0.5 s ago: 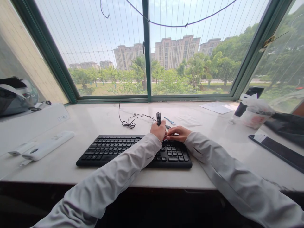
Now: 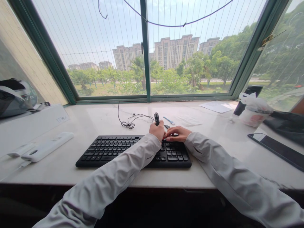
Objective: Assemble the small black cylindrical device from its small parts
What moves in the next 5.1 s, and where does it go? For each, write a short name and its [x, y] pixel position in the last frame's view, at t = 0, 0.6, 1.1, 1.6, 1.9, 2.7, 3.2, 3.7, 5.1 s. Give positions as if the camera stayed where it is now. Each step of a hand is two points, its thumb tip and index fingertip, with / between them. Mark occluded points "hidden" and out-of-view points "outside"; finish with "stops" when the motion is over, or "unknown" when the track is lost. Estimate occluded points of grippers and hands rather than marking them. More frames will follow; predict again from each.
black cylindrical keycap puller tool: [158, 124] [156, 124] [157, 123] [159, 123] [162, 121] [154, 119] [151, 117] [157, 112] [150, 127]
left hand: [164, 119]/[162, 126] [161, 119]/[160, 125] [162, 119]/[162, 125] [166, 118]/[164, 126] [171, 118]/[166, 125] [163, 114]/[160, 122] [162, 113]/[158, 123] [164, 112]/[160, 109] [160, 135]/[163, 137]
right hand: [167, 141]/[163, 139] [164, 143]/[162, 139] [163, 143]/[163, 139] [164, 143]/[163, 139] [166, 142]/[163, 140] [165, 132]/[164, 138] [166, 135]/[162, 137] [171, 121]/[167, 125] [168, 131]/[169, 135]

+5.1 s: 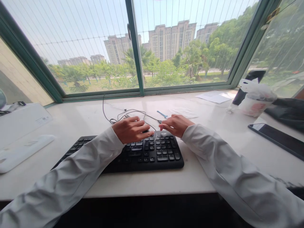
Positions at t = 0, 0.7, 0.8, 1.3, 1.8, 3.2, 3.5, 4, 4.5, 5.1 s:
black cylindrical keycap puller tool: [137, 124] [137, 124] [137, 123] [136, 122] [141, 116] [155, 112] [139, 112] [130, 109] [143, 112] [157, 113]
left hand: [149, 132]/[153, 135] [151, 133]/[152, 137] [150, 133]/[152, 136] [149, 132]/[151, 132] [150, 127]/[154, 128] [151, 116]/[153, 114] [146, 112]/[149, 113] [138, 98]/[135, 110] [151, 106]/[143, 116] [168, 112]/[158, 118]
right hand: [159, 127]/[162, 131] [160, 136]/[158, 135] [159, 137]/[156, 136] [157, 136]/[156, 135] [158, 135]/[157, 133] [154, 122]/[152, 119] [145, 130]/[143, 132] [146, 138]/[146, 138] [158, 136]/[157, 135] [165, 127]/[165, 128]

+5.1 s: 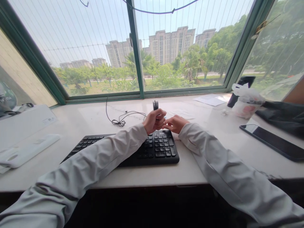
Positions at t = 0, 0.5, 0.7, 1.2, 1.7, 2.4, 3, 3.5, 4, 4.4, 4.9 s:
black cylindrical keycap puller tool: [156, 114] [163, 115] [165, 115] [163, 114] [164, 116] [161, 115] [166, 117] [164, 117] [168, 120] stops
left hand: [166, 114]/[156, 119] [172, 118]/[163, 120] [173, 118]/[164, 120] [172, 118]/[162, 119] [172, 121]/[162, 121] [169, 118]/[160, 119] [174, 124]/[164, 123] [173, 121]/[163, 122] [175, 129]/[165, 127] stops
right hand: [163, 127]/[163, 128] [167, 121]/[169, 123] [168, 121]/[169, 123] [167, 121]/[168, 122] [168, 121]/[167, 123] [167, 121]/[167, 122] [167, 123]/[168, 124] stops

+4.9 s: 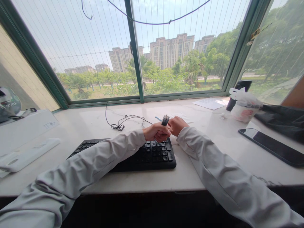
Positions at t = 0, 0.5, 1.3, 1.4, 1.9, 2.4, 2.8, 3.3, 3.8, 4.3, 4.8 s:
black cylindrical keycap puller tool: [164, 124] [166, 123] [161, 121] [161, 121] [162, 119] [161, 121] [159, 128] [164, 128] [160, 124] [152, 122] [154, 122]
left hand: [169, 134]/[160, 132] [173, 132]/[163, 130] [169, 128]/[159, 128] [169, 128]/[159, 128] [170, 126]/[160, 126] [170, 130]/[164, 129] [167, 139]/[156, 135] [172, 139]/[162, 138] [166, 134]/[156, 132] [162, 128]/[152, 129] [165, 126]/[156, 129]
right hand: [164, 127]/[167, 129] [164, 128]/[167, 129] [165, 128]/[165, 129] [165, 127]/[166, 129] [166, 127]/[167, 129] [165, 127]/[166, 129] [163, 126]/[163, 128] [165, 128]/[165, 129] [163, 127]/[163, 128] [162, 127]/[162, 127] [156, 138]/[156, 138]

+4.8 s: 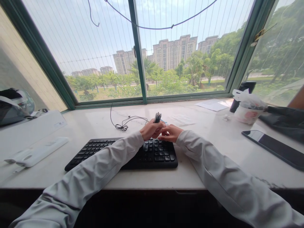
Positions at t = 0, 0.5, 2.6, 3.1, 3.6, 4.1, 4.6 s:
black cylindrical keycap puller tool: [156, 122] [153, 124] hidden [147, 124] [135, 119] [145, 121] [138, 119]
right hand: [158, 138]/[158, 138] [157, 140]/[154, 140] [157, 134]/[154, 133] [157, 134]/[156, 135] [155, 132]/[153, 133] [152, 134]/[154, 137] [152, 132]/[156, 133]

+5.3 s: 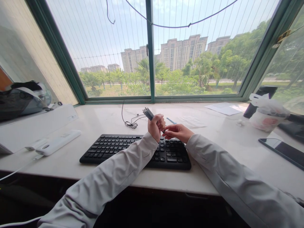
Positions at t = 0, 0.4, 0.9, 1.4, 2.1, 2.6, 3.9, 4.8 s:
black cylindrical keycap puller tool: [152, 118] [150, 117] [151, 118] [148, 116] [141, 106] [135, 115] [129, 112] [130, 113]
small black keycap: [164, 131] [161, 131] [163, 132] [162, 131] [167, 124] [167, 128] [153, 113] [154, 114]
left hand: [164, 115]/[156, 125] [160, 114]/[154, 123] [160, 115]/[155, 124] [158, 114]/[153, 123] [149, 103]/[146, 111] [136, 118]/[132, 117] [130, 116]/[127, 115] [131, 116]/[127, 115]
right hand: [165, 133]/[162, 131] [164, 134]/[162, 130] [162, 135]/[160, 131] [162, 134]/[160, 129] [166, 127]/[164, 122] [167, 129]/[168, 128] [152, 114]/[154, 114] [153, 114]/[155, 113]

